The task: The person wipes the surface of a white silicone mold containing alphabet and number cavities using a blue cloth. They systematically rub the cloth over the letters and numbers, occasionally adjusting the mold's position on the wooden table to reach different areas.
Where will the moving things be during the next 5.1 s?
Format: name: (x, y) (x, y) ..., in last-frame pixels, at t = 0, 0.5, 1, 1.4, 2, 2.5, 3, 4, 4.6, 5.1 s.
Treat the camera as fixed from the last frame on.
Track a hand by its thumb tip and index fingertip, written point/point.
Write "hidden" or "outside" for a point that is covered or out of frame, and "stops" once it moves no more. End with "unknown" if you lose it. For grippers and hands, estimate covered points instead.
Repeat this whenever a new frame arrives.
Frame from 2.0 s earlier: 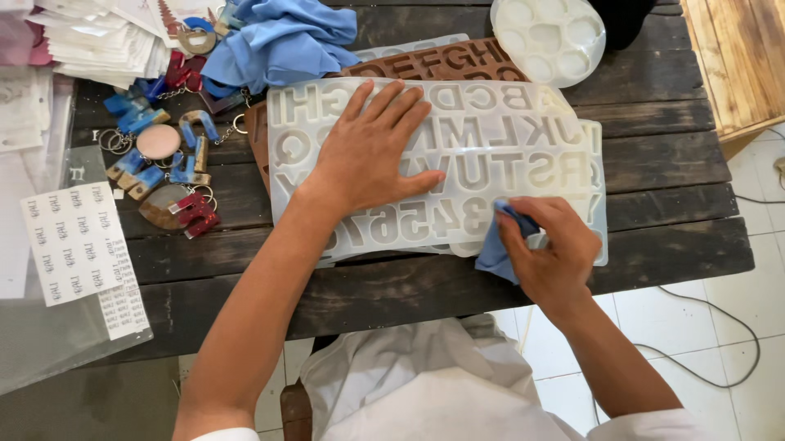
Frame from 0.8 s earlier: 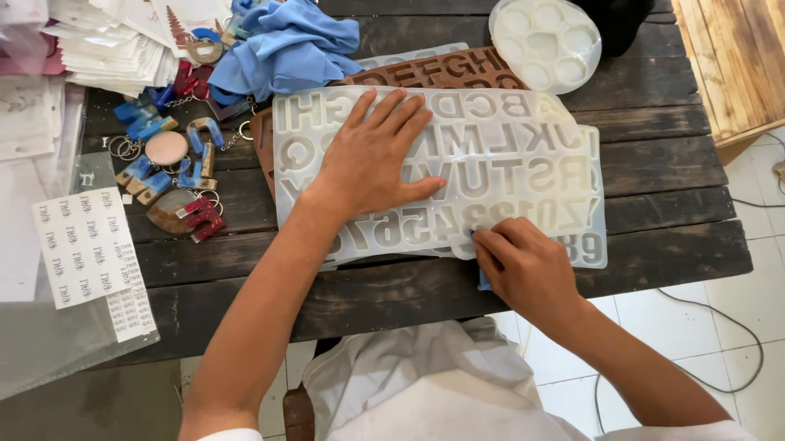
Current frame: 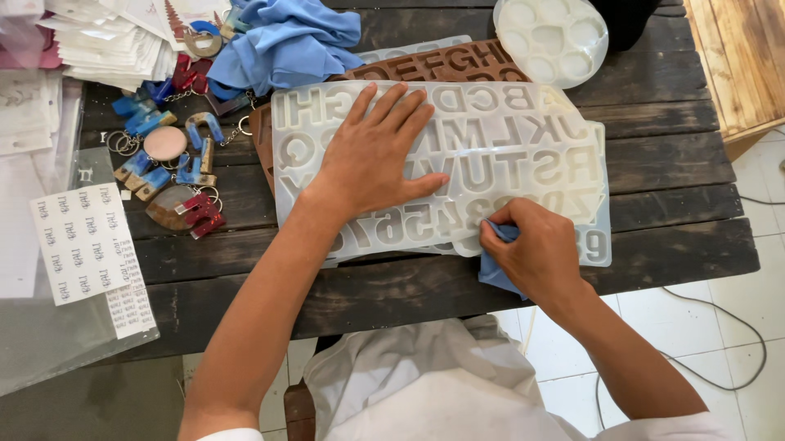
small blue cloth: (495, 260) (490, 262) (510, 254) (505, 232) (499, 256) (512, 271) (495, 264) (498, 259) (495, 256) (487, 243)
right hand: (488, 222)/(499, 227) (501, 220)/(510, 231) (509, 220)/(516, 217) (492, 233)/(482, 225) (488, 215)/(493, 214) (485, 240)/(481, 237) (485, 206)/(482, 204) (486, 221)/(481, 201) (490, 220)/(491, 213) (470, 227)/(471, 214)

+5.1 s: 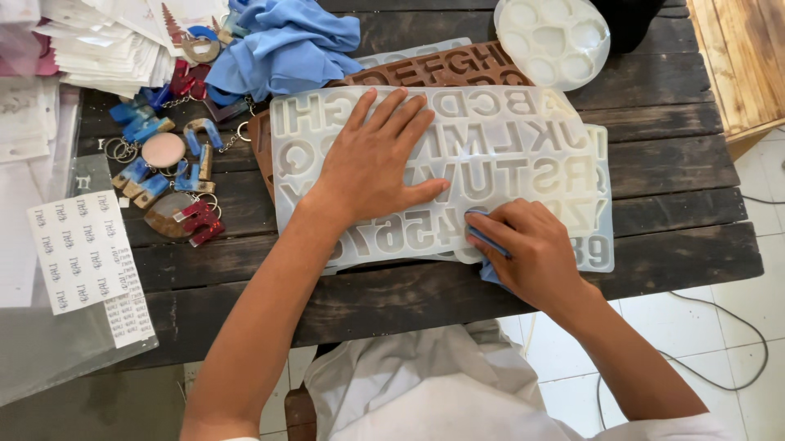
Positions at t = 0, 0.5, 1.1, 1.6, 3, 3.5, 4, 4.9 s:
small blue cloth: (488, 250) (488, 263) (496, 265) (503, 268) (503, 263) (521, 260) (513, 253) (516, 256)
right hand: (471, 234)/(472, 221) (474, 243)/(472, 241) (479, 251)/(484, 243) (486, 252)/(487, 235) (487, 247)/(499, 235) (532, 232)/(539, 222) (507, 214)/(505, 205) (517, 223)/(513, 215)

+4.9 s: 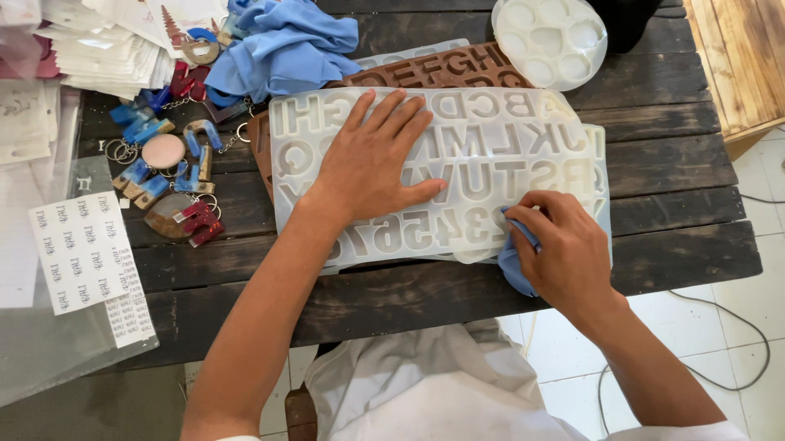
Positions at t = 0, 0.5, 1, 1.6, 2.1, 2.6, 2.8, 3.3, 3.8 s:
small blue cloth: (514, 255) (510, 259) (508, 256) (505, 266) (507, 264) (495, 259) (513, 259) (511, 219) (508, 229)
right hand: (515, 222)/(511, 214) (517, 215)/(523, 216) (493, 203)/(495, 199) (524, 230)/(503, 225) (513, 247)/(503, 236) (522, 250)/(482, 241) (510, 265)/(495, 248) (508, 211)/(503, 201) (499, 224)/(510, 220)

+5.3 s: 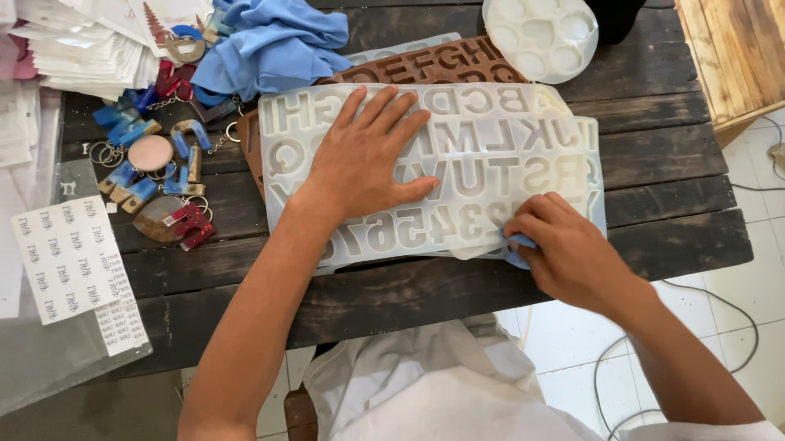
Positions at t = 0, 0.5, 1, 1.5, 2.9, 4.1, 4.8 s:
small blue cloth: (518, 250) (513, 220) (512, 226) (525, 238) (504, 210) (503, 207) (528, 208)
right hand: (522, 243)/(509, 237) (516, 220)/(500, 201) (502, 216)/(508, 214) (510, 222)/(516, 223) (496, 207)/(497, 205) (507, 210)/(512, 208) (515, 206)/(519, 198)

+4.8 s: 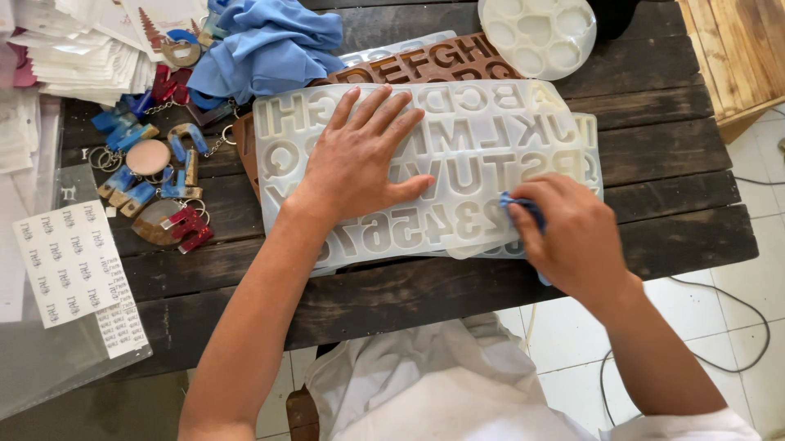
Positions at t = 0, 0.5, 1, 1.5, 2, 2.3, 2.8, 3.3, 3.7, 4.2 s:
small blue cloth: (525, 208) (485, 225) (491, 231) (498, 267) (515, 325) (551, 239) (517, 227) (501, 265) (508, 269) (538, 270)
left hand: (431, 179)/(421, 110) (431, 180)/(422, 110) (430, 183)/(421, 113) (430, 181)/(420, 110) (430, 183)/(421, 109) (409, 187)/(404, 106) (394, 177)/(387, 108) (473, 252)/(499, 171) stops
right hand: (511, 207)/(515, 198) (493, 220)/(486, 220) (504, 237)/(502, 248) (487, 247)/(490, 260) (497, 309)/(509, 303) (554, 209)/(570, 202) (505, 209)/(509, 194) (511, 211)/(500, 211) (510, 229)/(509, 246) (534, 256)/(536, 255)

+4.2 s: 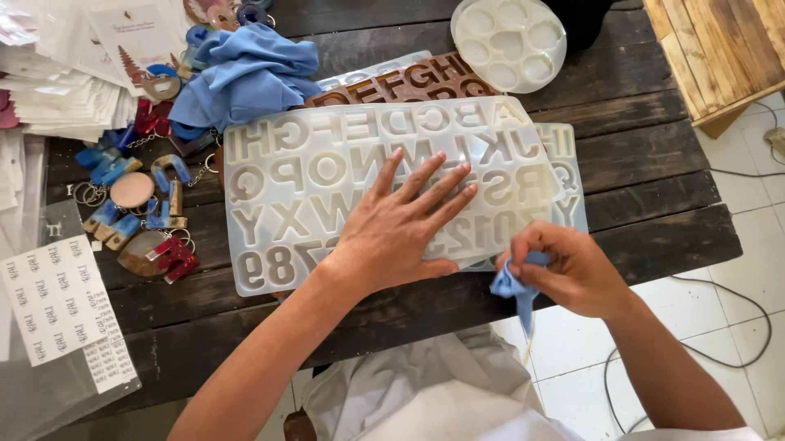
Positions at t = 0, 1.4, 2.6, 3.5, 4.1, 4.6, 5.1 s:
small blue cloth: (519, 282) (513, 249) (488, 238) (567, 207) (571, 180) stops
right hand: (514, 267)/(517, 267) (514, 239)/(512, 228) (478, 249)/(473, 240) (627, 160)/(596, 141) (542, 197)/(615, 160) (574, 214)/(610, 212) (558, 209)/(565, 207)

